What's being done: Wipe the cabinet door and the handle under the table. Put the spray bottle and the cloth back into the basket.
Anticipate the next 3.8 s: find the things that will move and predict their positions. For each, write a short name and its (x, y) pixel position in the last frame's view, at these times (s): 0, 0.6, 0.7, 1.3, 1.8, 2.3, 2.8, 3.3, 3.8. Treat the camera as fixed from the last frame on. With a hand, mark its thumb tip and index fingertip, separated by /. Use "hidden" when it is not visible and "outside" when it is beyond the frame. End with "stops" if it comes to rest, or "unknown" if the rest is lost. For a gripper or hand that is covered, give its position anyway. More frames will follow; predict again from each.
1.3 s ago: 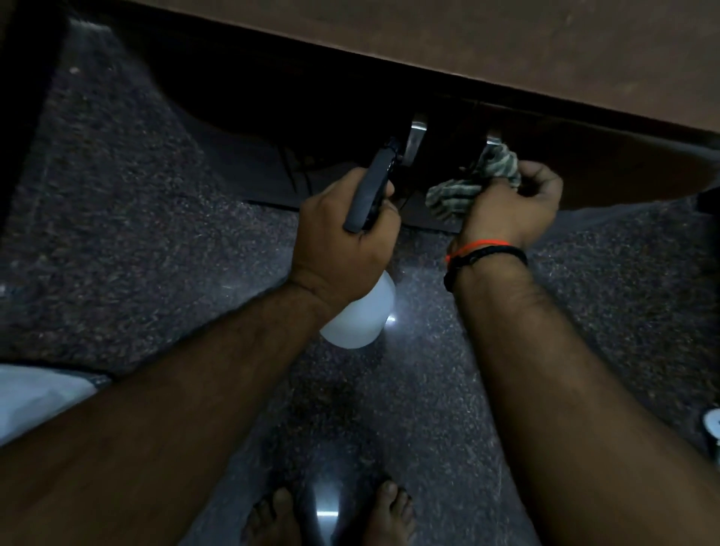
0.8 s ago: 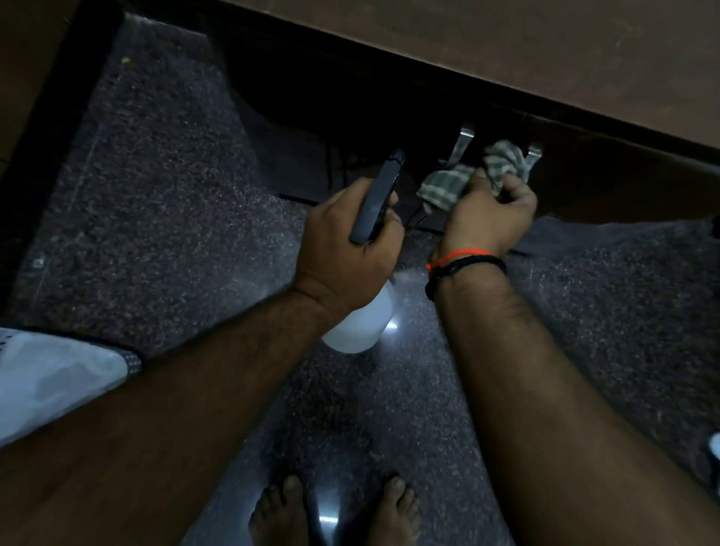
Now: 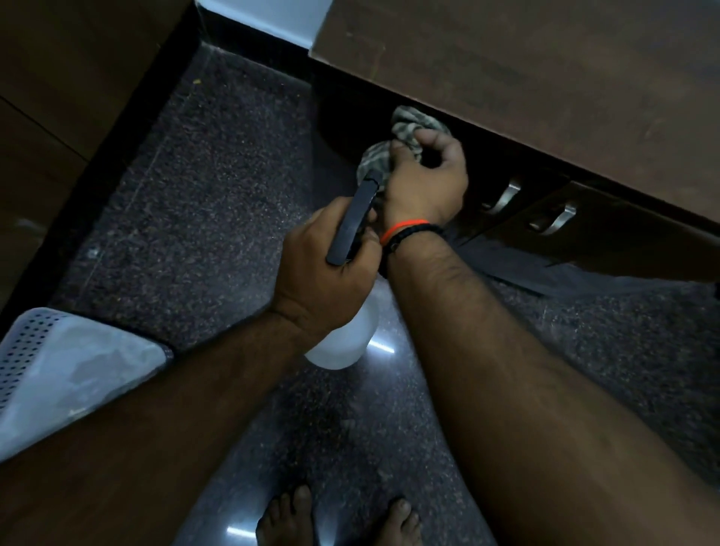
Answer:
white spray bottle with black trigger: (347, 276) (196, 267) (172, 274) outside hidden outside outside outside (13, 470)
green checked cloth: (399, 141) (249, 123) (216, 129) outside hidden outside outside (63, 390) (75, 381)
left hand: (365, 227)/(367, 215) (196, 208)/(201, 193) (169, 214)/(175, 198) outside unknown
right hand: (397, 142)/(413, 135) (256, 133)/(260, 113) (223, 139)/(229, 116) unknown

